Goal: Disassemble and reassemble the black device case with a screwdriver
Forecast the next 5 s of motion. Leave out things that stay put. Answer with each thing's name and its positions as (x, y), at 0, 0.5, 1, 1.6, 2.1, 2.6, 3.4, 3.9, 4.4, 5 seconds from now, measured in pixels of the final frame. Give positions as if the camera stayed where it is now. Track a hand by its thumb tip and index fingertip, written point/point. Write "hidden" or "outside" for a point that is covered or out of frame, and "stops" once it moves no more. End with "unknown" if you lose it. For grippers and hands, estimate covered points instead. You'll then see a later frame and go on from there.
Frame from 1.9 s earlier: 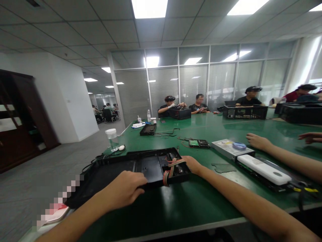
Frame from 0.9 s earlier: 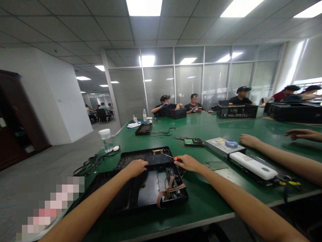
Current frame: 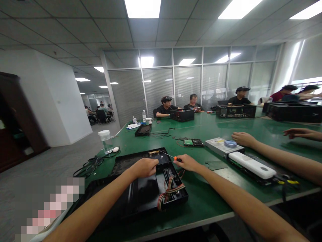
orange and black screwdriver: (175, 158) (175, 157) (175, 158) (173, 149) (177, 160) (176, 160) (169, 158) (168, 159) (168, 158) (186, 137)
left hand: (154, 168)/(155, 168) (165, 169)/(167, 169) (166, 169)/(168, 168) (165, 171)/(167, 170) (166, 171)/(168, 171) (166, 170)/(169, 170) (166, 170)/(168, 171) stops
right hand: (175, 162)/(177, 164) (175, 162)/(178, 163) (176, 162)/(178, 163) (183, 150)/(182, 150) (182, 150)/(182, 154) (181, 152)/(181, 154) (165, 145)/(172, 146) (164, 149)/(170, 149) (166, 147)/(172, 150) (192, 139)/(191, 143)

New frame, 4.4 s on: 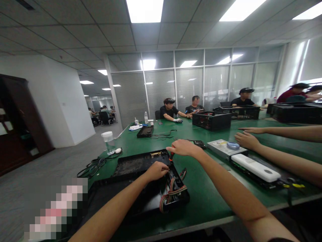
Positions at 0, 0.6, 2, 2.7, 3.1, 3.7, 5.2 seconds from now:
orange and black screwdriver: (171, 159) (188, 139) (199, 213) (190, 173) (188, 161) (178, 163) (185, 158)
black case panel with ribbon cables: (138, 193) (138, 193) (144, 197) (139, 158) (137, 164) stops
black case panel with small circuit board: (142, 163) (142, 163) (143, 160) (141, 178) (141, 193) stops
left hand: (168, 172)/(170, 173) (166, 170)/(169, 171) (144, 171)/(146, 169) (144, 200)/(143, 201) (145, 223)/(146, 225) (159, 179)/(162, 173) (174, 175)/(173, 176)
right hand: (168, 148)/(175, 152) (194, 141)/(193, 145) (198, 205)/(199, 204) (175, 166)/(171, 164) (189, 161)/(185, 158) (177, 165)/(173, 164) (182, 159)/(183, 162)

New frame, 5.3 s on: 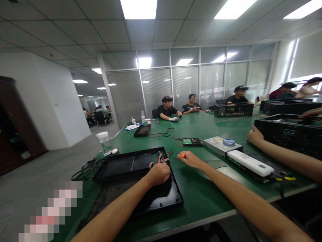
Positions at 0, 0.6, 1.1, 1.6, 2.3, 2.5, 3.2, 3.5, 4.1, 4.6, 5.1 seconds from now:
orange and black screwdriver: (181, 156) (180, 148) (179, 159) (177, 162) (178, 162) (177, 163) (176, 163) (171, 161) (176, 159) (183, 147) (182, 160)
left hand: (170, 175)/(169, 176) (169, 175)/(169, 178) (169, 175)/(172, 168) (170, 174)/(171, 171) (170, 175)/(171, 173) (170, 175)/(171, 173) (170, 175)/(171, 173) (170, 176)/(169, 173) (170, 175)/(171, 172) (170, 174)/(170, 176) (158, 167)/(158, 167)
right hand: (179, 157)/(180, 161) (182, 156)/(181, 150) (184, 148)/(184, 153) (181, 153)/(182, 156) (182, 153)/(182, 156) (180, 156)/(181, 157) (178, 157)/(181, 158) (170, 156)/(172, 154) (176, 149)/(182, 155) (190, 141)/(190, 146) (174, 168)/(177, 168)

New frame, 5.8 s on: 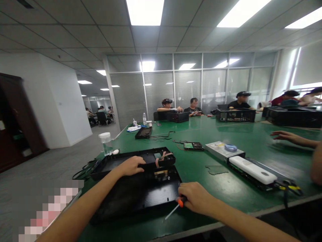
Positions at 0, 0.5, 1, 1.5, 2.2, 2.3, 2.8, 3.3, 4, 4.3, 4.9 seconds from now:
orange and black screwdriver: (180, 203) (183, 157) (181, 160) (177, 164) (176, 164) (177, 164) (176, 165) (179, 161) (185, 153) (179, 150) (179, 163)
black case panel with ribbon cables: (134, 162) (133, 189) (137, 191) stops
black case panel with small circuit board: (138, 195) (145, 157) (143, 162) stops
left hand: (145, 171)/(145, 168) (145, 205)/(145, 204) (148, 191)/(142, 200) (144, 174)/(148, 169) (151, 172)/(150, 174) (153, 170)/(153, 171) (167, 169)/(169, 167) (170, 169)/(170, 171) (167, 172)/(170, 172) stops
right hand: (182, 200)/(182, 199) (178, 165)/(175, 155) (179, 163)/(180, 166) (175, 168)/(178, 170) (174, 168)/(178, 172) (175, 169)/(178, 172) (175, 169)/(178, 173) (177, 165)/(181, 171) (183, 155)/(183, 154) (186, 156)/(185, 154) (184, 155)/(185, 158)

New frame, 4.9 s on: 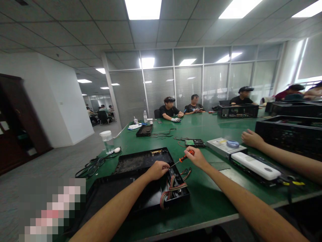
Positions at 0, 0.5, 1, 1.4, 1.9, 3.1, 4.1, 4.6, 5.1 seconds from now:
orange and black screwdriver: (181, 160) (180, 161) (174, 162) (169, 156) (168, 157) (172, 159) (178, 149) (178, 149) (184, 139)
left hand: (167, 170)/(170, 170) (168, 170)/(171, 170) (167, 171)/(170, 172) (166, 171)/(170, 171) (166, 171)/(170, 171) (167, 171)/(170, 171) (162, 169)/(159, 175) unknown
right hand: (185, 152)/(187, 156) (185, 153)/(186, 156) (177, 152)/(180, 157) (163, 144)/(170, 146) (164, 146)/(169, 145) (172, 149)/(176, 152) (186, 146)/(186, 151) (185, 146)/(185, 150) (181, 148)/(181, 148)

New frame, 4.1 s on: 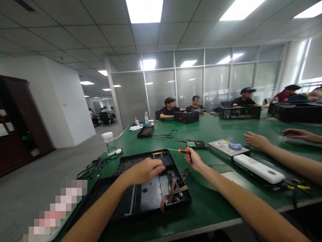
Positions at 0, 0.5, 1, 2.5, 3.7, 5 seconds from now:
orange and black screwdriver: (180, 151) (180, 151) (185, 140) (174, 168) (179, 166) (179, 160)
black case panel with small circuit board: (145, 159) (145, 159) (145, 159) (139, 184) (139, 193) (135, 196)
right hand: (187, 147)/(188, 152) (187, 148)/(186, 152) (182, 149)/(182, 149) (177, 167)/(169, 163) (179, 167)/(174, 166) (180, 163)/(177, 160)

